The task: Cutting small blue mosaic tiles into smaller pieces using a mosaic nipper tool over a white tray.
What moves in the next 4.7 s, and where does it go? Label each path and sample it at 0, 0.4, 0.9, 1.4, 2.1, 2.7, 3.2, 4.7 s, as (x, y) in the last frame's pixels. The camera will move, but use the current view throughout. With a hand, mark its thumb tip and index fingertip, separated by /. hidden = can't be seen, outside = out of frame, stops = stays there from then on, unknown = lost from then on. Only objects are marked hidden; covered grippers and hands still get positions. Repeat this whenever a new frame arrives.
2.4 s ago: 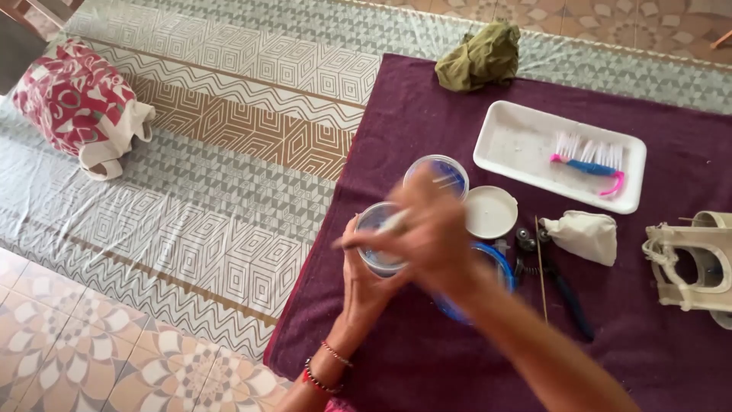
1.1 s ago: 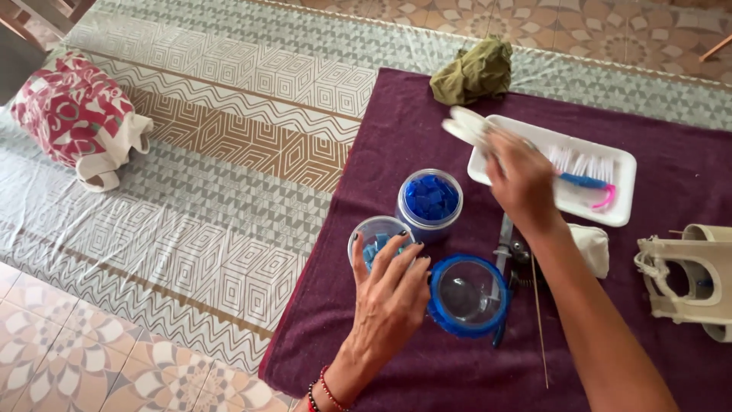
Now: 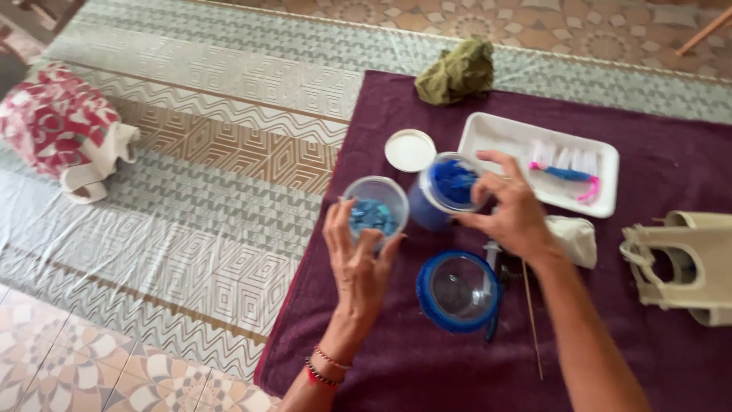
clear jar of light blue tiles: (373, 213) (404, 227) (386, 212) (385, 212) (442, 209) (424, 218) (417, 219) (454, 184)
jar of dark blue tiles: (447, 190) (465, 192) (466, 192) (413, 162) (414, 162) (414, 162) (408, 162) (364, 188)
white foam tray: (539, 164) (539, 164) (539, 164) (539, 164) (539, 164) (539, 164) (527, 184) (593, 174)
white rag: (573, 240) (573, 240) (573, 240) (573, 240) (606, 260) (636, 272) stops
clear plastic syringe: (492, 254) (492, 254) (492, 254) (492, 254) (547, 238) (661, 250) stops
thin wooden skewer: (532, 309) (532, 309) (532, 309) (532, 309) (580, 363) (600, 366) stops
wheeled mosaic nippers: (508, 272) (508, 272) (508, 272) (518, 282) (530, 293) (590, 316) stops
handful of light blue tiles: (372, 217) (400, 227) (390, 217) (388, 220) (441, 217) (422, 224) (419, 223) (445, 193)
left hand: (403, 232)/(379, 236) (418, 252)/(410, 256) (401, 240)/(381, 223) (404, 238)/(381, 233) (448, 240)/(431, 229) (454, 247)/(421, 206) (393, 187)/(400, 172) (475, 225)/(428, 129)
right hand: (456, 217)/(478, 203) (500, 215)/(488, 188) (471, 222)/(487, 205) (427, 195)/(422, 154) (518, 282)/(518, 262) (541, 228)/(537, 215) (518, 223)/(517, 227) (482, 221)/(499, 178)

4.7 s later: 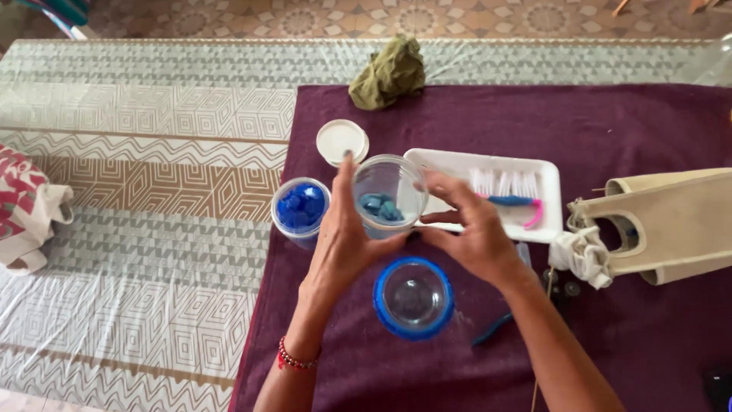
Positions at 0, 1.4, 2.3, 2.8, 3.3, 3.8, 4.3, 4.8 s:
clear jar of light blue tiles: (387, 197) (396, 180) (405, 188) (388, 185) (390, 187) (388, 185) (376, 181) (381, 172)
blue and pink brush: (508, 196) (465, 200) (531, 192) stops
handful of light blue tiles: (380, 207) hidden hidden hidden hidden hidden (420, 187) (446, 202)
left hand: (410, 236)/(344, 149) (397, 212)/(386, 155) (402, 224)/(410, 169) (397, 213)/(415, 172) (399, 204)/(428, 179) (398, 198)/(423, 176) (387, 205)/(399, 166) (394, 203)/(368, 149)
right hand: (418, 230)/(424, 186) (484, 209)/(480, 205) (464, 202)/(455, 191) (391, 206)/(391, 206) (423, 205)/(419, 204) (410, 197)/(402, 193) (410, 194)/(402, 185) (445, 214)/(428, 202)

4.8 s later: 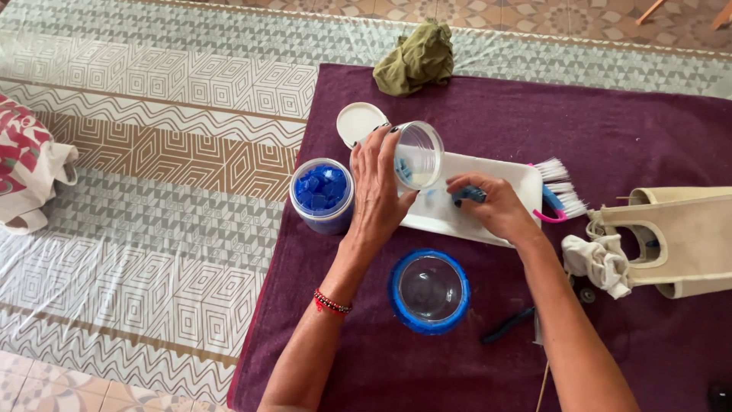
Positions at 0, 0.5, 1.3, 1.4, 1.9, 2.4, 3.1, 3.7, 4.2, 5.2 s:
clear jar of light blue tiles: (409, 157) (418, 160) (447, 111) (456, 102) (456, 108) (452, 114) stops
white foam tray: (463, 199) (463, 199) (463, 199) (463, 199) (463, 199) (461, 197) (457, 206) (443, 214) stops
glass bowl with blue mosaic rim: (429, 292) (429, 292) (429, 292) (429, 292) (429, 292) (429, 292) (388, 282) (368, 287) stops
clear plastic syringe: (539, 326) (539, 326) (539, 326) (539, 326) (539, 326) (539, 326) (539, 326) (539, 326) (533, 278) (509, 296)
wheeled mosaic nippers: (549, 310) (549, 310) (549, 310) (549, 310) (549, 310) (549, 310) (549, 310) (549, 310) (569, 312) (587, 303)
handful of light blue tiles: (469, 195) (464, 199) (461, 198) (460, 199) (464, 201) (461, 219) stops
left hand: (415, 191)/(398, 132) (419, 194)/(409, 135) (467, 142)/(416, 80) (476, 133)/(427, 69) (472, 137)/(425, 69) (423, 259)/(433, 238) (383, 321)/(406, 302) (421, 357)/(427, 310) (541, 336)/(552, 315) outside
right hand: (465, 207)/(450, 193) (503, 183)/(485, 166) (479, 202)/(475, 192) (478, 203)/(472, 193) (495, 209)/(487, 195) (488, 259)/(481, 245) (486, 255)/(472, 246) (563, 321)/(576, 299) (557, 308)/(573, 294) (613, 334)/(618, 299)

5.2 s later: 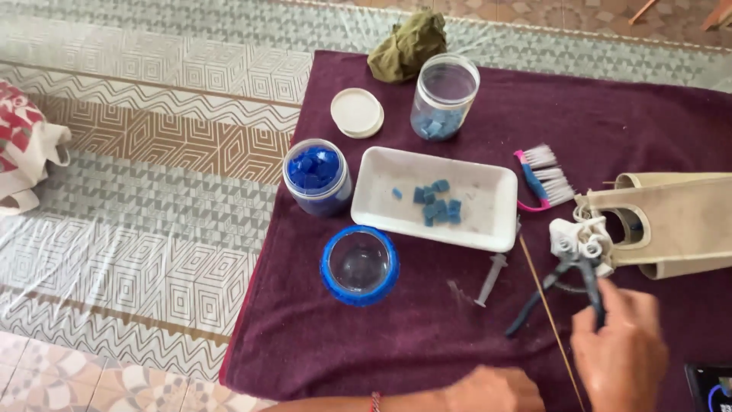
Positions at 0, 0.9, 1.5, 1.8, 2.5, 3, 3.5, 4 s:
white foam tray: (435, 198) (435, 198) (435, 199) (453, 204) (460, 193) (460, 193) (456, 197) (456, 207)
clear plastic syringe: (494, 272) (494, 272) (494, 272) (494, 272) (494, 272) (557, 259) (558, 275) (558, 275)
wheeled mosaic nippers: (568, 276) (535, 193) (555, 172) (544, 175) (569, 175) (578, 170) (557, 176) (550, 182)
left hand: outside (537, 241)/(504, 161) (457, 235)/(461, 236) (480, 247)/(489, 241) (491, 246)/(496, 255) (558, 301)/(544, 280) (461, 239)/(470, 244) (465, 205)/(462, 201)
right hand: (594, 313)/(600, 279) (515, 241)/(491, 226) (530, 224)/(521, 214) (524, 230)/(518, 218) (542, 222)/(543, 216) (550, 229)/(545, 227) (538, 232)/(529, 230) (534, 233)/(524, 225)

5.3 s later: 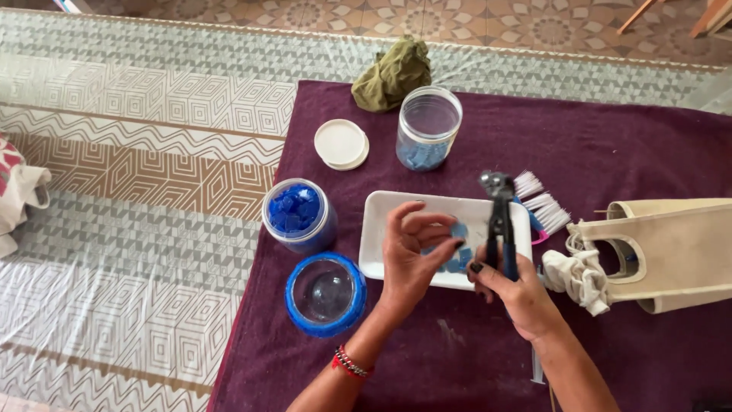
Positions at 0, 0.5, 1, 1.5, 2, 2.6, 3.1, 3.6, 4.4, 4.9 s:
wheeled mosaic nippers: (500, 220) (536, 213) (540, 213) (468, 246) (465, 250) (463, 251) (462, 251) (460, 250) (443, 255) (443, 255)
small light blue tile: (459, 230) (477, 252) (478, 249) (434, 211) (434, 212) (434, 212) (434, 213) (432, 212) hidden hidden
left hand: (460, 242)/(420, 202) (478, 262)/(465, 207) (479, 259)/(478, 240) (434, 222)/(432, 203) (433, 222)/(433, 202) (430, 222)/(431, 205) (431, 222)/(430, 206) (434, 223)/(430, 197) (407, 213)/(427, 204) (407, 213)/(427, 205)
right hand: (473, 268)/(471, 263) (479, 253)/(499, 248) (489, 252)/(503, 249) (465, 294)/(450, 287) (466, 295)/(449, 288) (467, 294)/(446, 288) (463, 295)/(451, 296) (461, 294)/(453, 294) (441, 301)/(452, 302) (441, 301)/(450, 301)

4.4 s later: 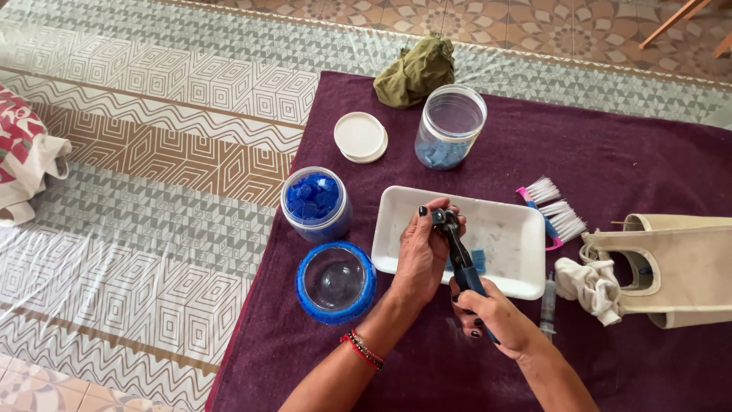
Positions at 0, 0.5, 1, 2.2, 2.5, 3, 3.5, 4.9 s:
wheeled mosaic nippers: (459, 254) (459, 254) (458, 253) (516, 234) (518, 228) (516, 229) (502, 234) (484, 248)
small light blue tile: hidden hidden hidden hidden hidden (455, 237) (465, 222) (451, 211)
left hand: (426, 209)/(446, 202) (426, 209)/(446, 203) (424, 207)/(444, 200) (437, 226)/(443, 195) (448, 251)/(446, 239) (459, 241)/(457, 238) (464, 232)/(460, 234) (449, 220)/(422, 198)
right hand: (454, 299)/(465, 302) (453, 299)/(462, 300) (455, 298)/(459, 298) (505, 276)/(480, 258) (510, 277)/(487, 249) (509, 280)/(484, 251) (500, 286)/(471, 265) (486, 292)/(460, 278)

